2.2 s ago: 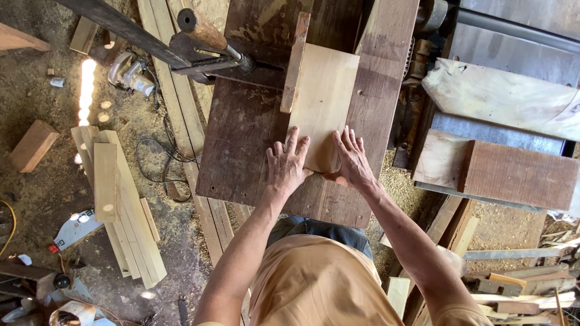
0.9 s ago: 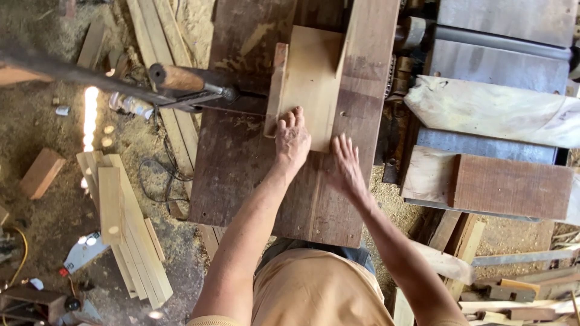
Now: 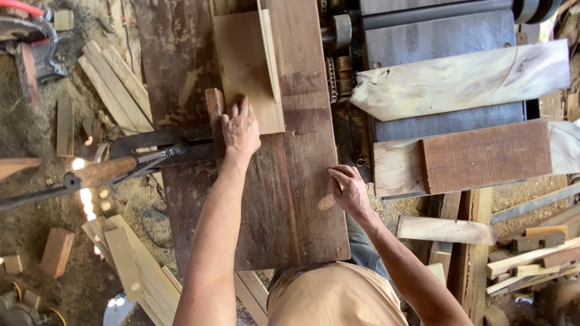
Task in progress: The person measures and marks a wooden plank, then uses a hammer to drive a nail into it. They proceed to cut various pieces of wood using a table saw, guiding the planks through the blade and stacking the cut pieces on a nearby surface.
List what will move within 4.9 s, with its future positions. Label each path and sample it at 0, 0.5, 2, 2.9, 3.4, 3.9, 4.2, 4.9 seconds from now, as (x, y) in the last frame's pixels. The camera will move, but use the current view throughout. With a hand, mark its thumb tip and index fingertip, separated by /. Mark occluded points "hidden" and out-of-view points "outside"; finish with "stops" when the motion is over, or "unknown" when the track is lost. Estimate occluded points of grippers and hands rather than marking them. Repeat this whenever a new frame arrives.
short pale wooden board: (246, 72) (260, 57) (260, 59) (291, 217) (343, 323) outside outside (538, 210)
thin wooden offcut strip: hidden (275, 63) (272, 74) (313, 184) (459, 282) (474, 304) stops
left hand: (249, 139)/(248, 108) (250, 133)/(250, 101) (247, 137)/(248, 107) (291, 235)/(259, 226) (285, 291)/(312, 281) (364, 301)/(382, 308) (394, 284)/(382, 256) (414, 207)/(425, 159)
right hand: (332, 178)/(327, 172) (311, 103)/(309, 100) (277, 85)/(275, 87) (329, 225)/(332, 215) (456, 314)/(457, 310) (432, 299)/(420, 268) (406, 272)/(407, 261) (426, 237)/(424, 221)

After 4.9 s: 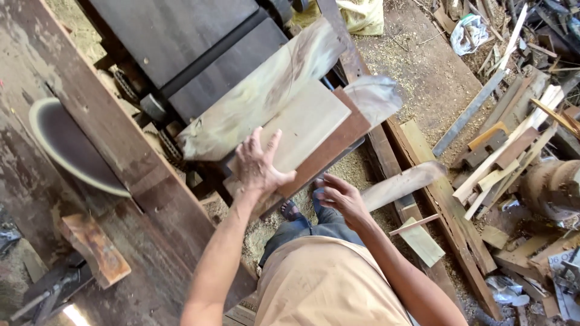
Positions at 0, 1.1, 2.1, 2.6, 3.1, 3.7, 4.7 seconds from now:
short pale wooden board: (292, 138) (256, 95) stops
short board with reddish-brown face and bark streak: (326, 149) (316, 172) (260, 231) (246, 227) (240, 227) (235, 201) (205, 180)
left hand: (297, 172)/(278, 131) (325, 206)/(314, 175) (236, 274)/(246, 263) (226, 257)/(237, 259) (179, 311)/(188, 312) (269, 253)/(243, 234) (234, 234)/(205, 218)
right hand: (324, 190)/(324, 177) (345, 209)/(338, 197) (266, 230)/(271, 225) (256, 245)/(256, 235) (252, 234)/(247, 221) (267, 221)/(249, 198) (256, 221)/(231, 193)

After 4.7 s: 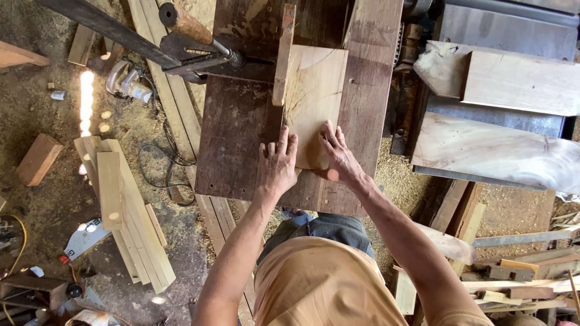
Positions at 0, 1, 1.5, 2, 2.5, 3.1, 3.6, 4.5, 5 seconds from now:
short board with reddish-brown face and bark streak: (314, 107) (309, 102) (316, 96) (341, 88) (348, 76) (356, 63) (355, 57) (360, 57) (347, 126)
thin wooden offcut strip: hidden hidden hidden hidden hidden (365, 64) (368, 61) (366, 62) (349, 122)
left hand: (298, 171)/(293, 137) (296, 153)/(294, 139) (302, 138)/(299, 128) (307, 141)/(308, 122) (301, 135)/(308, 105) (306, 127)/(310, 91) (305, 127)/(308, 104) (306, 126)/(307, 110) (299, 186)/(304, 151)
right hand: (316, 176)/(321, 137) (316, 169)/(317, 129) (319, 167)/(324, 134) (354, 213)/(358, 197) (373, 210)/(370, 203) (388, 126)/(383, 123) (363, 87)/(356, 90) (359, 84)/(352, 90) (344, 145)/(338, 148)

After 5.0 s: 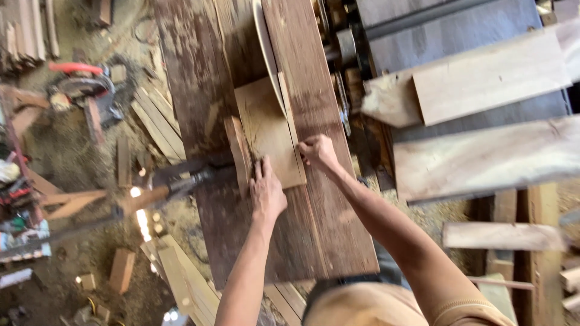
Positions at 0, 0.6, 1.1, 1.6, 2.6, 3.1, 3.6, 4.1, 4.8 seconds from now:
short board with reddish-brown face and bark streak: (268, 134) (294, 219) (294, 277) (413, 255) (532, 63) stops
long plank with swirled grain and rounded end: (489, 158) (489, 158) (489, 158) (489, 158) (486, 205) (496, 265) (482, 315) (402, 294) outside
thin wooden offcut strip: (291, 127) (332, 213) (492, 314) (521, 324) outside outside outside outside hidden
left hand: (276, 197)/(268, 166) (309, 258)/(283, 249) (294, 302)/(293, 299) (368, 270)/(361, 267) (473, 251)/(503, 214) outside/(516, 315) outside outside outside
right hand: (302, 146)/(300, 151) (347, 240)/(349, 230) outside outside (494, 323)/(498, 312) (469, 311)/(468, 291) outside (424, 319)/(377, 312) (385, 299)/(377, 293)

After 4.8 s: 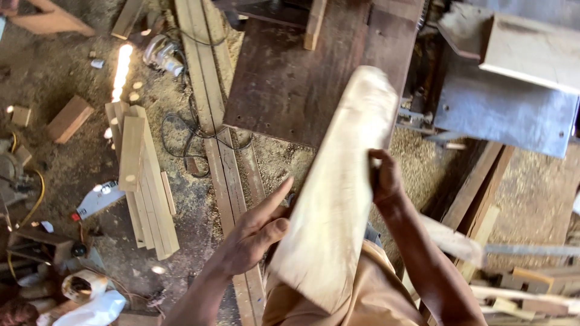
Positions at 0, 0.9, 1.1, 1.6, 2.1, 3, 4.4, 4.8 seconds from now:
long plank with swirled grain and rounded end: (337, 186) (378, 186) (374, 182) (365, 178) (363, 176) (375, 123) (377, 84) (380, 73)
left hand: (278, 226)/(287, 181) (313, 263)/(283, 159) (306, 258)/(278, 156) (292, 247)/(269, 154) (292, 242)/(267, 150) (338, 219)/(327, 172) (350, 181)/(344, 142) (352, 177)/(346, 138)
right hand: (367, 149)/(360, 149) (385, 132)/(376, 138) (382, 130)/(372, 136) (375, 125)/(363, 130) (374, 123)/(363, 127) (392, 120)/(391, 121) (381, 92)/(397, 72) (382, 85)/(398, 67)

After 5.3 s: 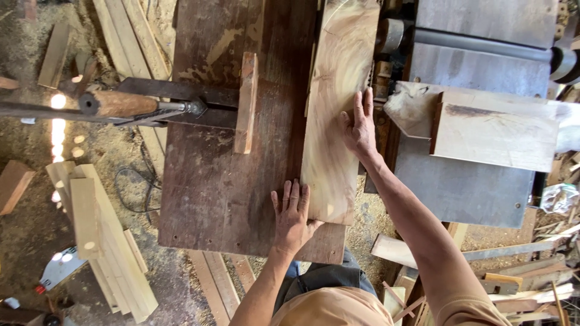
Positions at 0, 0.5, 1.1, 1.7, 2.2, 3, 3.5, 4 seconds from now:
long plank with swirled grain and rounded end: (337, 107) (334, 97) (326, 100) (327, 72) (330, 43) (326, 18) (333, 110) (327, 215)
left hand: (323, 222)/(307, 186) (357, 229)/(348, 193) (349, 202)/(349, 188) (347, 180)/(347, 162) (348, 152)/(347, 130) (344, 131)/(345, 108) (343, 213)/(347, 193) (300, 287)/(280, 257)
right hand: (343, 113)/(358, 90) (337, 108)/(353, 85) (335, 100)/(352, 77) (334, 78)/(351, 54) (334, 49)/(352, 24) (338, 28)/(351, 3) (341, 112)/(357, 93) (330, 217)/(347, 200)

